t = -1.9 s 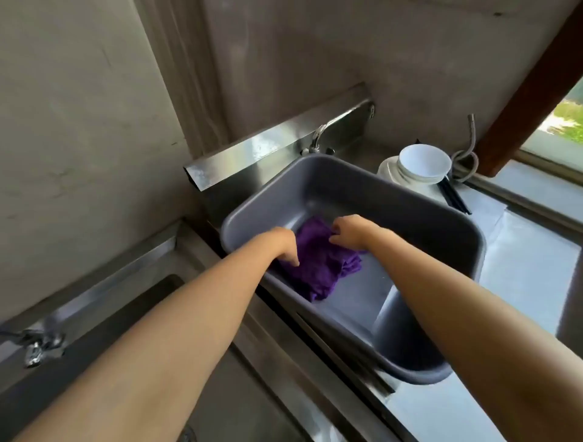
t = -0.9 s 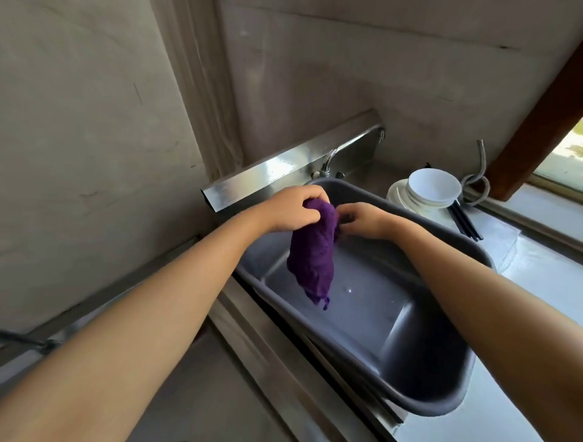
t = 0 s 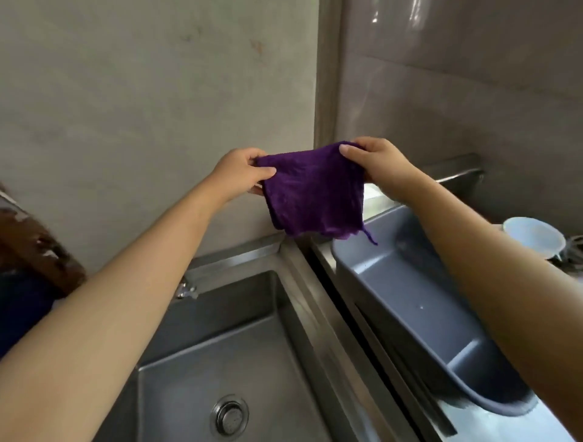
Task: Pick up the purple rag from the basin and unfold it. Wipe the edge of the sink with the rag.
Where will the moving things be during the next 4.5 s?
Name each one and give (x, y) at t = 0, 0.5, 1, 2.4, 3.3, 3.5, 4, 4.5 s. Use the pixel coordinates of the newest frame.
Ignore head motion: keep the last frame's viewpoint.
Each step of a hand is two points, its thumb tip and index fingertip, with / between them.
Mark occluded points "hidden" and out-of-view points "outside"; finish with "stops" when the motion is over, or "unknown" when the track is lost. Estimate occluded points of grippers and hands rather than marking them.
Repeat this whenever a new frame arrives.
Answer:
purple rag: (315, 191) (248, 293) (262, 291) (230, 269) (300, 300) (309, 313) (329, 354) (359, 407)
left hand: (273, 172)/(277, 168) (224, 271)/(223, 264) (226, 292)/(212, 280) (217, 300)/(203, 284) (278, 282)/(274, 269) (287, 289)/(285, 274) (309, 325)/(309, 304) (336, 385)/(338, 359)
right hand: (340, 149)/(334, 159) (250, 281)/(250, 280) (266, 274)/(271, 271) (225, 286)/(220, 276) (292, 318)/(291, 303) (299, 334)/(298, 315) (320, 378)/(319, 354) (345, 434)/(344, 405)

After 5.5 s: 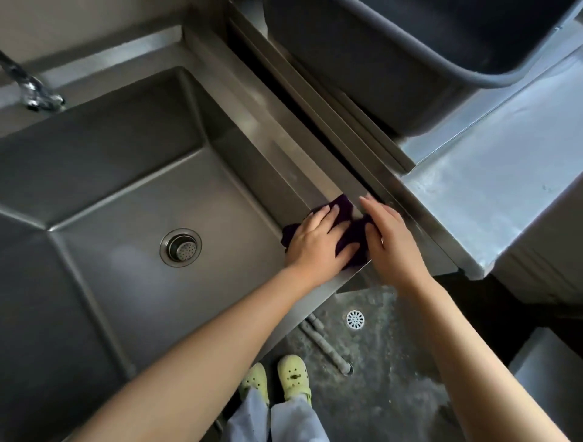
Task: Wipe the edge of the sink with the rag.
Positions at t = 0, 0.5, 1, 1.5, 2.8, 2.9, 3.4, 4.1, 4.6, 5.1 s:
purple rag: (339, 231) (290, 279) (204, 351) (156, 391) outside outside outside outside (113, 427) outside
left hand: (356, 241)/(348, 220) (302, 285)/(295, 264) (219, 357)/(216, 335) (169, 400)/(172, 373) outside outside outside outside outside outside
right hand: (371, 222)/(362, 196) (312, 277)/(310, 238) (268, 312)/(267, 274) (186, 385)/(174, 336) outside outside outside (7, 440)/outside (145, 419)/(122, 420) outside

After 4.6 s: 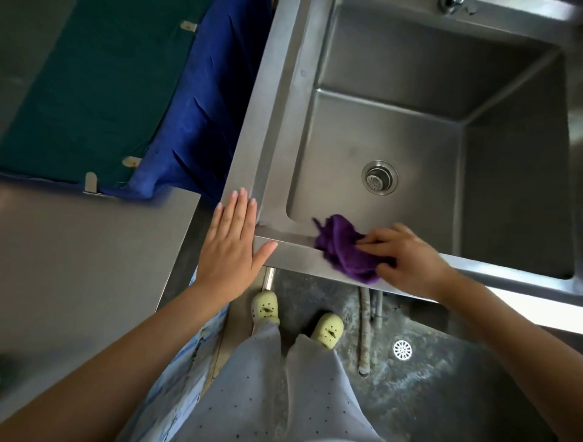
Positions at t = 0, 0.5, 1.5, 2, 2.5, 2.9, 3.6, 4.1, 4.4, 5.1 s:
purple rag: (351, 248) (300, 236) (347, 247) (313, 214) (283, 187) (293, 124) (312, 30) (311, 31) (296, 108) (298, 102)
left hand: (274, 235)/(248, 200) (275, 235)/(250, 201) (298, 240)/(284, 215) (272, 226)/(258, 191) (266, 194)/(251, 164) (278, 149)/(265, 125) (286, 79)/(282, 61) (284, 64)/(284, 52) (287, 63)/(284, 53) (291, 72)/(283, 54)
right hand: (382, 264)/(353, 249) (299, 245)/(309, 245) (351, 261)/(364, 255) (310, 210)/(317, 201) (279, 205)/(284, 174) (278, 142)/(290, 112) (303, 42)/(314, 18) (317, 52)/(311, 29) (304, 134)/(294, 112) (305, 129)/(295, 107)

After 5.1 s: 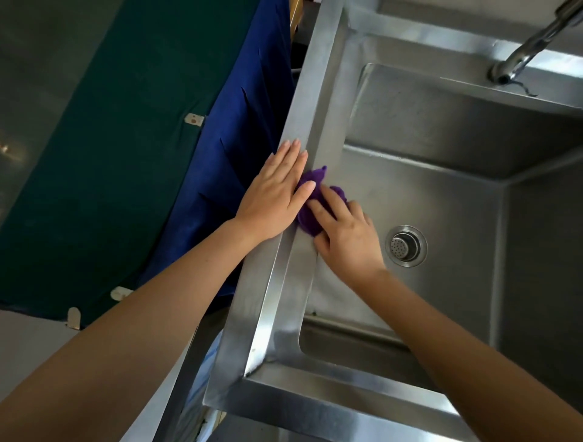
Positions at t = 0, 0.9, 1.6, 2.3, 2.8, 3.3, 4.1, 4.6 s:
purple rag: (317, 200) (391, 70) (352, 51) (373, 29) (350, 40) (330, 140) (415, 182) (470, 144)
left hand: (311, 181)/(302, 147) (330, 88)/(316, 60) (332, 86)/(315, 60) (337, 89)/(315, 61) (335, 88)/(315, 63) (332, 98)/(316, 74) (411, 139)/(416, 138) (476, 100)/(466, 114)
right hand: (324, 235)/(314, 204) (389, 74)/(401, 54) (347, 66)/(345, 52) (373, 43)/(375, 33) (349, 56)/(349, 41) (326, 158)/(322, 142) (427, 154)/(424, 162) (488, 147)/(481, 139)

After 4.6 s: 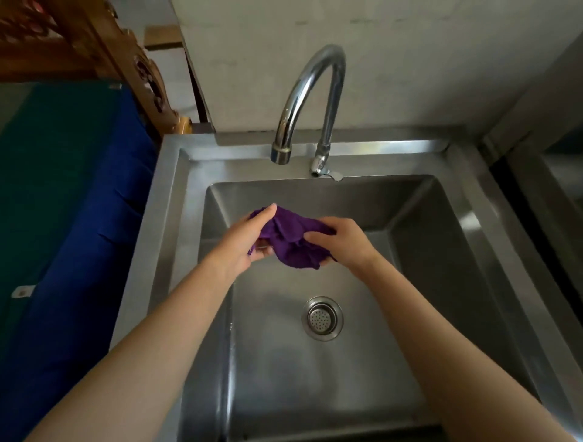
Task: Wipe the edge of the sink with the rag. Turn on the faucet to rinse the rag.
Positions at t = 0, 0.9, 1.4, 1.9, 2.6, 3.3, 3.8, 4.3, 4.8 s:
purple rag: (293, 238) (302, 190) (347, 126) (311, 136) (349, 149) (315, 221) (292, 228) (286, 222) (286, 225)
left hand: (281, 205)/(280, 216) (266, 163)/(279, 178) (306, 183)/(289, 154) (305, 190)/(289, 156) (302, 189)/(290, 153) (307, 192)/(316, 200) (289, 218)/(292, 210) (273, 211)/(281, 209) (272, 211)/(278, 206)
right hand: (306, 237)/(304, 229) (306, 192)/(302, 184) (348, 129)/(342, 111) (319, 142)/(305, 138) (358, 165)/(343, 160) (320, 219)/(311, 197) (323, 150)/(322, 172) (311, 157)/(320, 172) (314, 158)/(320, 169)

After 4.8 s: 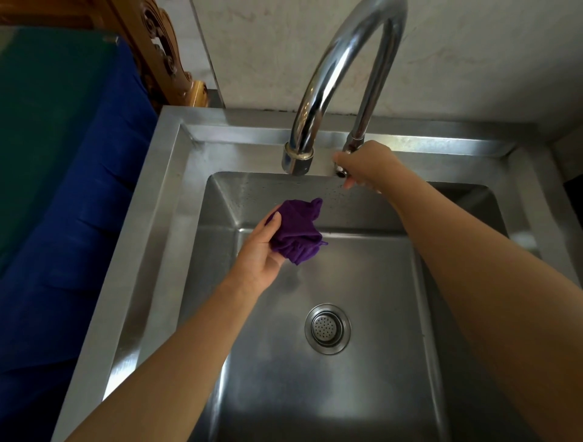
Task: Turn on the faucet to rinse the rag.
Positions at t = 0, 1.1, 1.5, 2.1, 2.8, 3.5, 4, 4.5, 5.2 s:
purple rag: (297, 231) (300, 241) (307, 245) (304, 241) (300, 232) (301, 234) (312, 259) (310, 258) (308, 242)
chrome faucet lever handle: (352, 172) (353, 174) (363, 175) stops
left hand: (282, 216)/(290, 207) (283, 224)/(291, 215) (286, 223)/(296, 220) (278, 215)/(301, 223) (298, 223)/(286, 212) (296, 210)/(288, 205) (300, 199)/(315, 219) (299, 198)/(312, 219) (299, 209)/(302, 209)
right hand: (340, 153)/(347, 168) (338, 151)/(346, 168) (328, 219)/(321, 229) (314, 207)/(312, 206) (302, 228)/(305, 228) (323, 216)/(333, 232) (321, 180)/(311, 210) (314, 177)/(310, 199) (329, 213)/(306, 222)

